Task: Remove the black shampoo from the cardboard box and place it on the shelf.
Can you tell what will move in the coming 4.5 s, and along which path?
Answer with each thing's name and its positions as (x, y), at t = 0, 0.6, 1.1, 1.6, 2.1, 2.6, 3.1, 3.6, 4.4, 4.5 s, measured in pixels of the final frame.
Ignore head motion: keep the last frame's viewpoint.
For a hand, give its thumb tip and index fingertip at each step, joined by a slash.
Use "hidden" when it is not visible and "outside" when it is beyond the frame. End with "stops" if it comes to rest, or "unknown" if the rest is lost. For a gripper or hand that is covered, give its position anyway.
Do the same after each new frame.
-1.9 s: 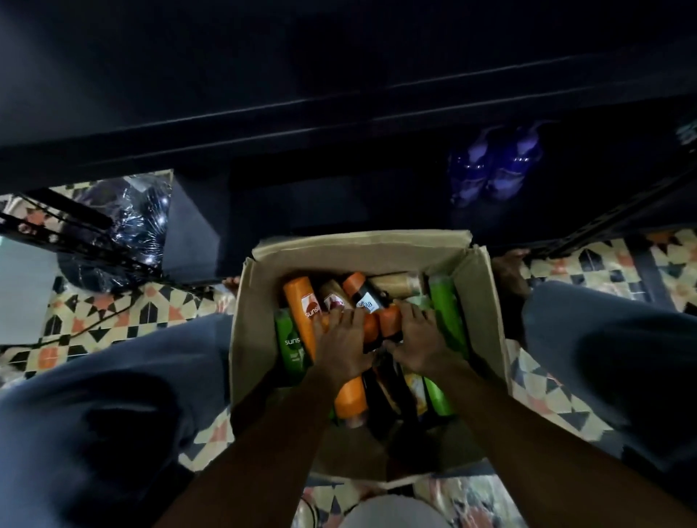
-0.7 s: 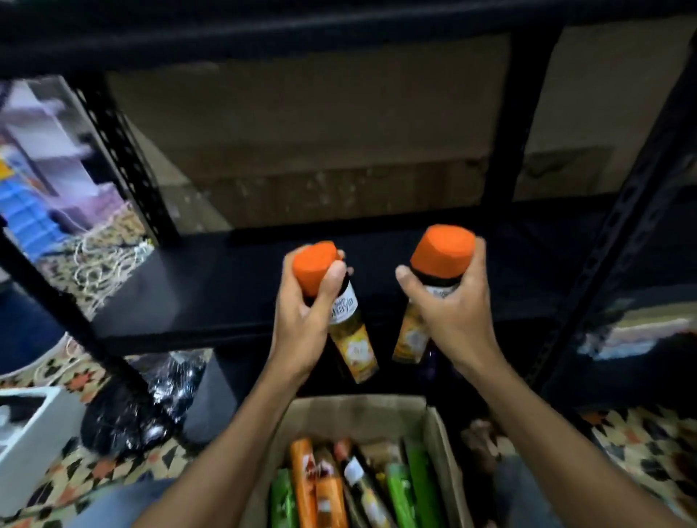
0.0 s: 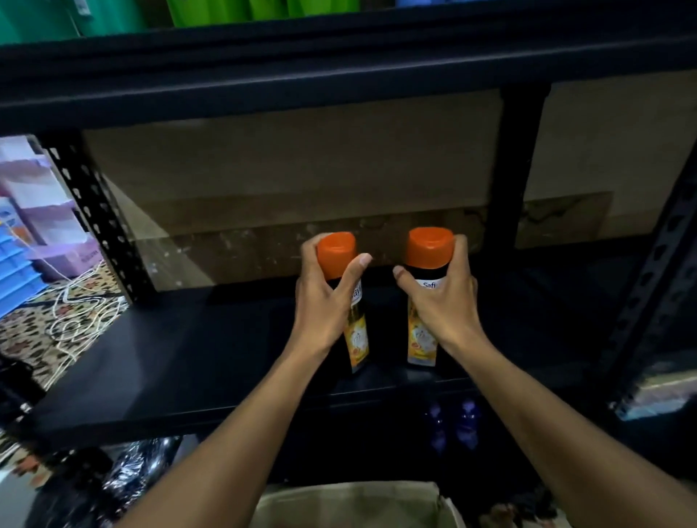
black Shayla shampoo bottle with orange cap: (348, 305) (398, 276) (464, 245) (469, 243) (471, 250) stops
black Shayla shampoo bottle with orange cap: (426, 297) (460, 270) (517, 244) (520, 243) (518, 249) stops
left hand: (367, 259)/(335, 236) (415, 316)/(388, 289) (475, 285)/(443, 274) (479, 295)/(442, 270) (454, 370)/(434, 324) outside outside outside outside outside
right hand: (396, 266)/(432, 244) (432, 303)/(465, 275) (490, 278)/(523, 260) (489, 283)/(539, 262) (491, 380)/(520, 340) outside outside outside outside outside

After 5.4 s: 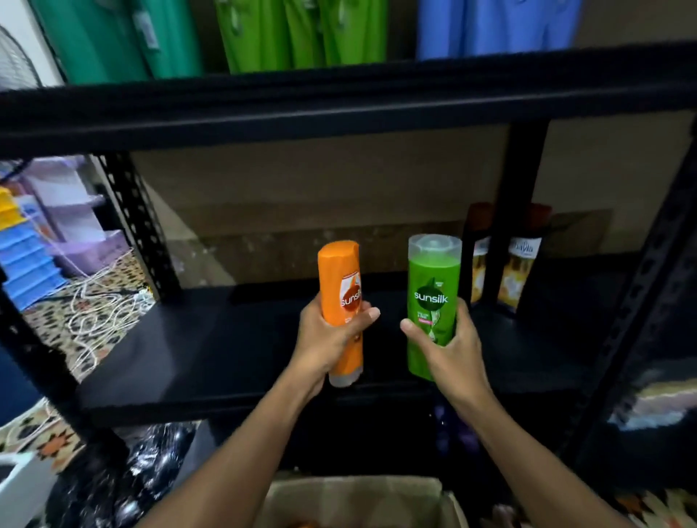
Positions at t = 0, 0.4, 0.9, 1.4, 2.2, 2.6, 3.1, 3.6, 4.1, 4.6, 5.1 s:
orange Sunsilk bottle: (342, 314) (351, 306) (357, 267) (356, 263) (354, 264) (353, 270) stops
green Sunsilk bottle: (432, 305) (432, 298) (418, 265) (422, 261) (420, 264) (413, 265) stops
left hand: (378, 317)/(362, 297) (384, 323)/(344, 290) (373, 300)/(353, 290) (369, 297)/(346, 277) (369, 308)/(337, 282) (347, 420)/(333, 389) outside outside outside outside (366, 506)/(359, 498)
right hand: (402, 322)/(425, 303) (403, 325)/(436, 299) (401, 298)/(421, 287) (404, 291)/(427, 280) (400, 312)/(438, 274) (414, 429)/(435, 391) outside outside outside outside outside/(410, 522)

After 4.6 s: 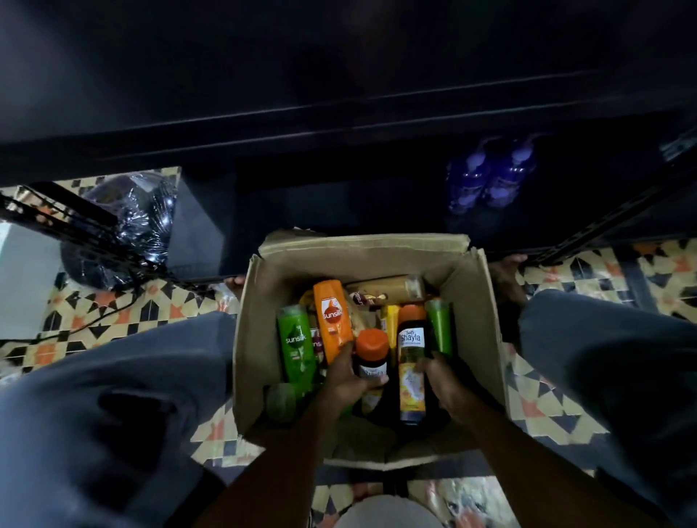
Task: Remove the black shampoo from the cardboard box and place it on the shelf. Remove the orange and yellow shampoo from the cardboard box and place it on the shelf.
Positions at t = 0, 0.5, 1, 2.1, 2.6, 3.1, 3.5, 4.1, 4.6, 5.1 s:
black Shayla shampoo bottle with orange cap: (372, 372) (396, 422) hidden outside outside outside outside stops
black Shayla shampoo bottle with orange cap: (412, 364) (471, 317) outside outside outside outside outside stops
yellow Sunsilk bottle: (416, 354) (416, 354) (416, 354) (416, 354) (416, 354) (416, 354) (416, 354) (416, 354) (416, 354) (411, 331)
green Sunsilk bottle: (440, 329) (440, 329) (440, 329) (440, 329) (440, 329) (440, 329) (440, 329) (440, 329) (434, 346) (429, 337)
left hand: (388, 384)/(370, 348) (387, 275)/(375, 264) outside outside outside outside (577, 101)/(614, 9) (348, 358)/(341, 332) (402, 377)/(394, 359) (417, 354)/(398, 352)
right hand: (414, 364)/(411, 358) (438, 301)/(444, 288) outside outside outside outside (637, 123)/outside (433, 361)/(457, 316) (429, 362)/(440, 352) (417, 360)/(425, 360)

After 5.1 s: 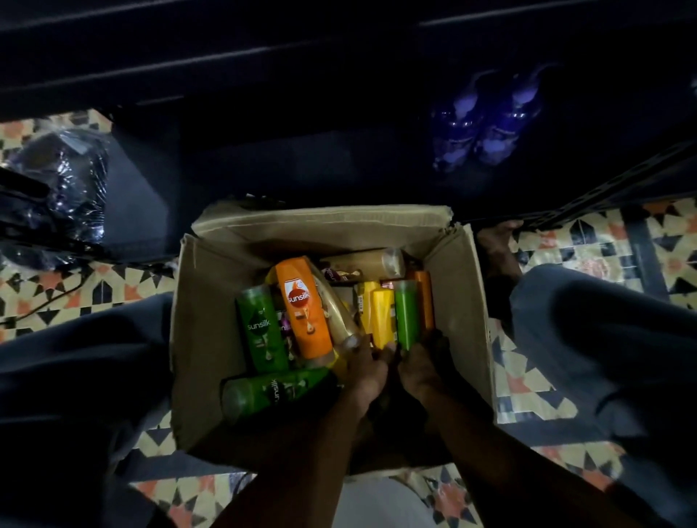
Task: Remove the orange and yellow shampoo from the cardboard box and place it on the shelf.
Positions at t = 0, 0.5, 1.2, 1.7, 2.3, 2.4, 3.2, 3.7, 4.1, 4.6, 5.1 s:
yellow Sunsilk bottle: (382, 321) (364, 345) (288, 225) outside outside outside outside outside outside outside outside
green Sunsilk bottle: (407, 320) (398, 352) (490, 281) hidden outside outside outside outside outside outside outside
left hand: (394, 338)/(376, 333) (362, 327)/(364, 338) (276, 264)/(271, 198) unknown
right hand: (393, 347)/(402, 345) (391, 339)/(396, 342) (432, 274)/(428, 189) unknown

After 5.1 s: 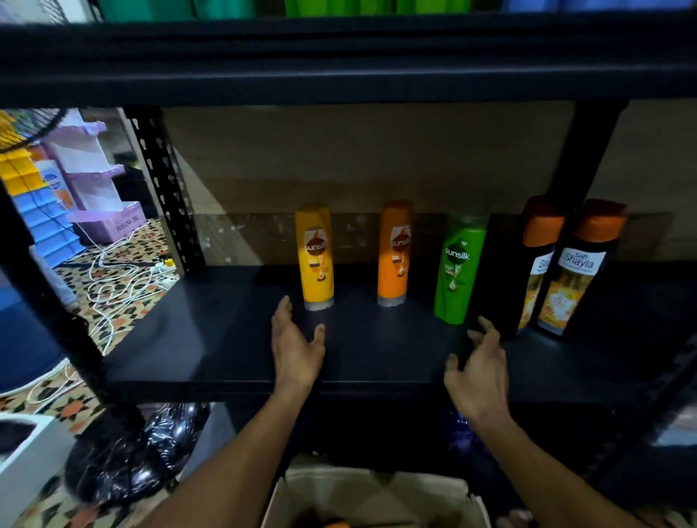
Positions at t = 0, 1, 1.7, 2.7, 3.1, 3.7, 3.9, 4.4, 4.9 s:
green Sunsilk bottle: outside outside outside outside (327, 496) (321, 317) (318, 309) (317, 297) (315, 295)
orange Sunsilk bottle: outside outside outside (386, 527) (418, 473) (429, 322) (412, 308) (404, 276) (397, 263)
left hand: (321, 328)/(285, 298) outside outside outside (358, 491)/(336, 457) (349, 329)/(324, 288) (345, 317)/(321, 281) (341, 326)/(312, 302) (338, 328)/(310, 305)
right hand: (455, 358)/(480, 321) outside outside unknown

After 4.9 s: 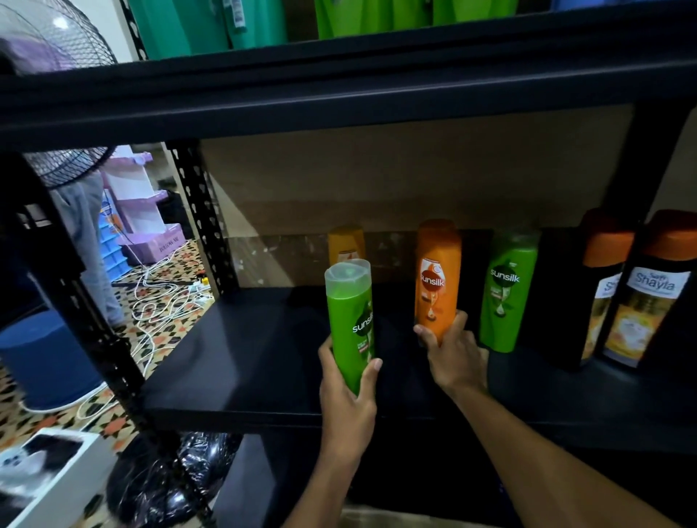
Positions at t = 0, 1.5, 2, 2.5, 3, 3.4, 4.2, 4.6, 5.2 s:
green Sunsilk bottle: (352, 324) (494, 313) (495, 302) (496, 301) (499, 300) (499, 300) (499, 300) hidden hidden
orange Sunsilk bottle: (437, 285) (420, 291) (420, 291) (420, 291) (420, 291) (420, 291) (420, 291) hidden hidden
left hand: (376, 358)/(346, 333) (537, 358)/(501, 339) (527, 352)/(498, 327) (523, 355)/(494, 326) (506, 409)/(482, 366) (456, 525)/(453, 474) outside outside outside
right hand: (420, 323)/(452, 317) (526, 404)/(551, 369) (526, 401)/(550, 369) (525, 403)/(550, 369) (540, 431)/(564, 393) (526, 525)/(539, 467) outside outside outside

